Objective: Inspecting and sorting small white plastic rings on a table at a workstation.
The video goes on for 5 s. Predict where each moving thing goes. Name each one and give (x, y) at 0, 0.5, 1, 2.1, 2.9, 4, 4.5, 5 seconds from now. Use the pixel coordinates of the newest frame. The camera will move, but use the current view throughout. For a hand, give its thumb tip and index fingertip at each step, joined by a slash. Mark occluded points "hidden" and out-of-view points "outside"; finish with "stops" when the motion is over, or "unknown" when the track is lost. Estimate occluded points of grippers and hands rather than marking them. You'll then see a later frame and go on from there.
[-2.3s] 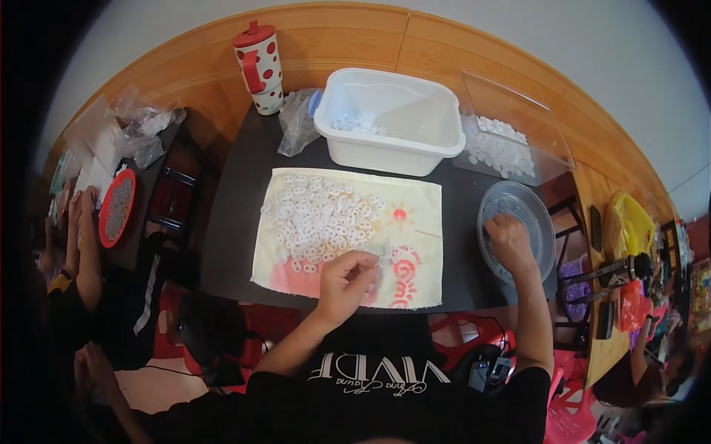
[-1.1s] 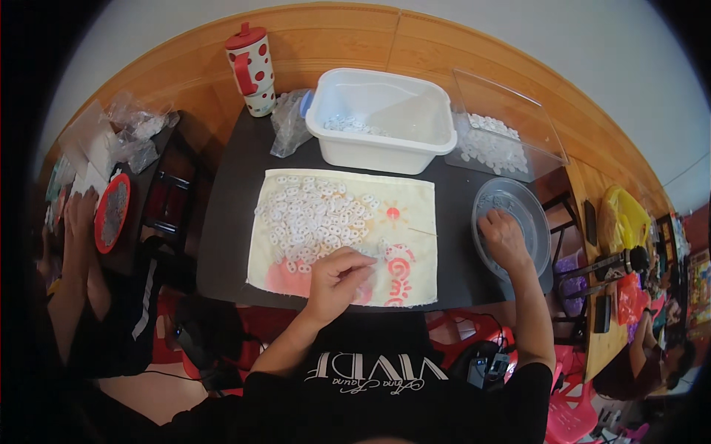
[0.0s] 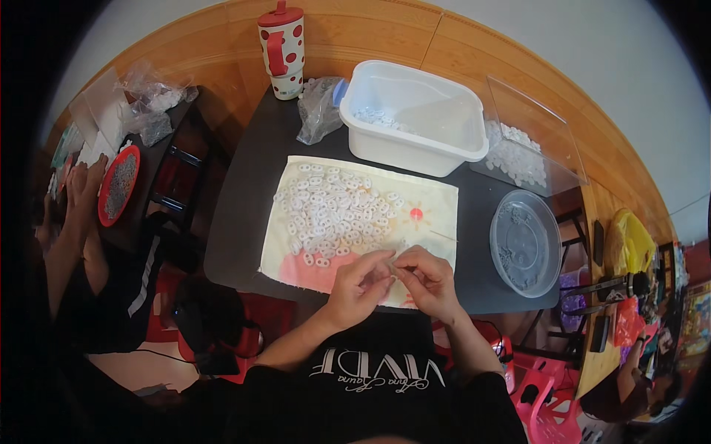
small white plastic ring piece: (392, 271) (394, 268) (397, 268) (376, 265) (401, 279) hidden hidden hidden
small white plastic ring piece: hidden hidden hidden hidden (407, 264) (395, 274) stops
left hand: (387, 282)/(393, 252) (386, 281)/(393, 256) (388, 281)/(394, 254) (372, 276)/(370, 257) (393, 282)/(398, 258) (388, 281)/(395, 265) (384, 282)/(391, 268) (386, 282)/(390, 274)
right hand: (398, 271)/(397, 267) (397, 274)/(395, 270) (411, 268)/(407, 254) (380, 239)/(381, 230) (414, 266)/(407, 257) (403, 279)/(398, 271) (402, 283)/(396, 275) (407, 288)/(397, 277)

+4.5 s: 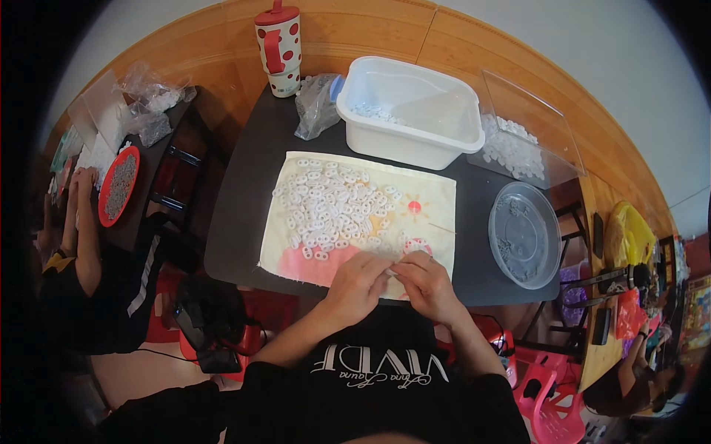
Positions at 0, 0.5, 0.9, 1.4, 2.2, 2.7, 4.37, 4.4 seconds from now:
left hand: (383, 275)/(390, 261) (386, 276)/(390, 267) (383, 280)/(382, 276) (380, 286)/(383, 280) (386, 280)/(387, 266) (384, 283)/(390, 268) (383, 271)/(393, 260) (384, 272)/(393, 261)
right hand: (402, 277)/(396, 268) (407, 281)/(396, 270) (406, 286)/(394, 270) (407, 294)/(394, 275) (451, 245)/(445, 238) (422, 215)/(419, 210) (411, 271)/(405, 261) (417, 270)/(411, 261)

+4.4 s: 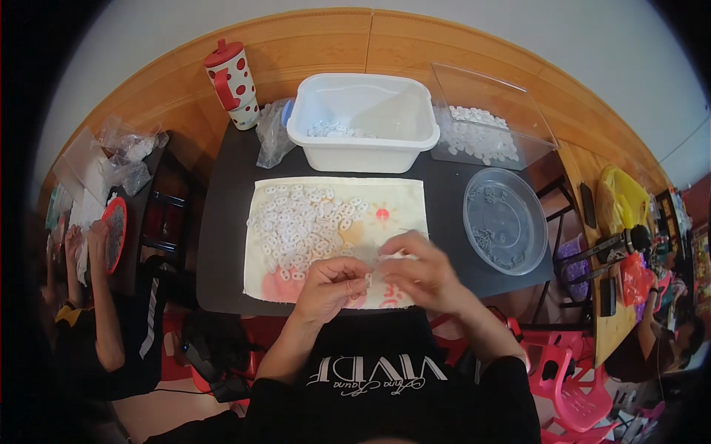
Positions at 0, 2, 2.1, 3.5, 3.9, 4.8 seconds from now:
small white plastic ring piece: (369, 279) (369, 271) (368, 271) (368, 273) (370, 274) (354, 266)
left hand: (360, 282)/(367, 270) (365, 276)/(365, 269) (365, 276)/(365, 269) (362, 278)/(365, 274) (362, 278)/(363, 271) (346, 271)/(346, 261)
right hand: (391, 275)/(381, 268) (489, 211)/(482, 203) (489, 210)/(483, 202) (372, 274)/(370, 271) (400, 255)/(398, 249) (382, 265)/(378, 256)

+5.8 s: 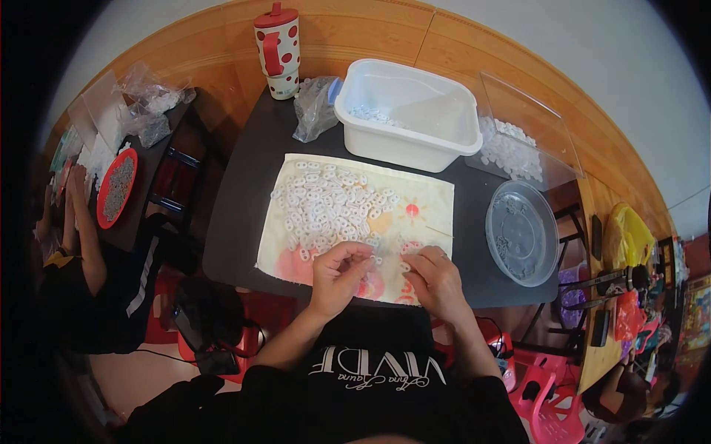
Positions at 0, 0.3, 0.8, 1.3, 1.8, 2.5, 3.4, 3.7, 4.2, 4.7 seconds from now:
small white plastic ring piece: (378, 260) (378, 261) (379, 262) (388, 267) (393, 272) (393, 272) hidden hidden hidden hidden
small white plastic ring piece: hidden hidden hidden (407, 254) (399, 257) (395, 259) (391, 265) (392, 269) (390, 271) hidden
left hand: (369, 262)/(370, 251) (370, 263)/(371, 252) (371, 264)/(373, 254) (380, 271)/(382, 260) (384, 274)/(388, 256) (384, 276)/(390, 253) (382, 273)/(387, 255) (383, 275)/(387, 257) (381, 277)/(388, 265) (377, 282)/(389, 275)
right hand: (411, 274)/(408, 260) (410, 274)/(408, 262) (412, 276)/(407, 266) (412, 259)/(406, 250) (406, 259)/(403, 252) (403, 263)/(400, 255) (399, 270)/(395, 264) (397, 277)/(395, 268) (400, 278)/(396, 271) (402, 288)/(396, 279)

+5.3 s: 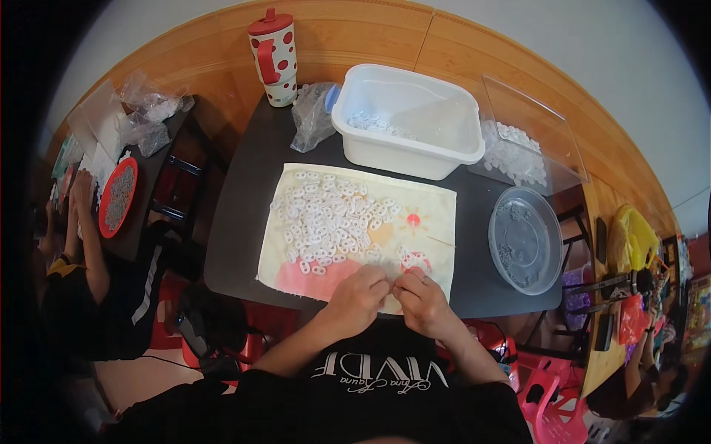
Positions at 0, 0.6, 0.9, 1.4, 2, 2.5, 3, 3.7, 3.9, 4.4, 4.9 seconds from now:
small white plastic ring piece: hidden hidden hidden hidden (378, 264) (385, 275) (388, 275) (385, 273) stops
left hand: (381, 294)/(388, 288) (386, 294)/(392, 277) (386, 295)/(392, 280) (369, 277)/(373, 267) (373, 275)/(375, 265) (381, 283)/(383, 277) (381, 280)/(384, 274) (378, 279)/(381, 273) stops
right hand: (404, 298)/(397, 291) (551, 146)/(552, 144) (397, 229)/(392, 224) (398, 267)/(392, 261) (389, 269)/(389, 263) (520, 240)/(519, 235) (507, 229)/(506, 226) (508, 224)/(505, 218) (510, 224)/(506, 219) (507, 231)/(505, 228) (462, 250)/(461, 243)

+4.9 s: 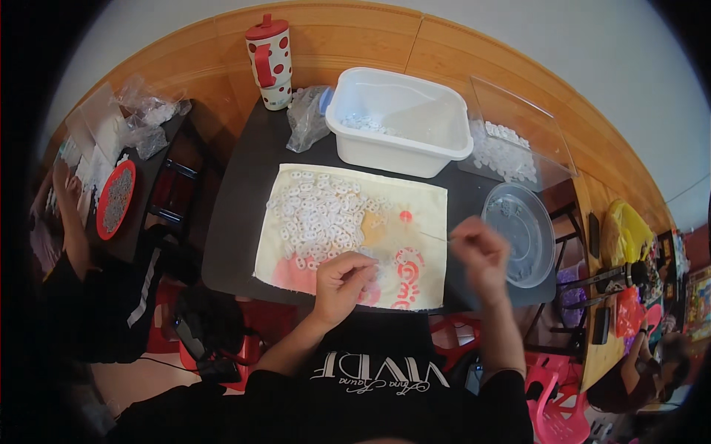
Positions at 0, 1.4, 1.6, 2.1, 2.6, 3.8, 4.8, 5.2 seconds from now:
small white plastic ring piece: (378, 263) (374, 264) (370, 261) (364, 259) (363, 257) (375, 266) (379, 271) hidden
small white plastic ring piece: hidden hidden hidden hidden hidden (392, 250) (379, 258) (376, 264)
left hand: (370, 271)/(374, 266) (365, 267)/(368, 264) (361, 265)/(364, 258) (357, 263)/(360, 251) (355, 261)/(356, 254) (367, 272)/(368, 250) (372, 278)/(375, 253) (370, 273)/(375, 258)
right hand: (455, 244)/(454, 237) (418, 255)/(413, 251) (400, 276)/(396, 268) (386, 280)/(385, 266) (385, 270)/(384, 261) (396, 255)/(394, 251) (386, 259)/(386, 256) (384, 267)/(384, 262)

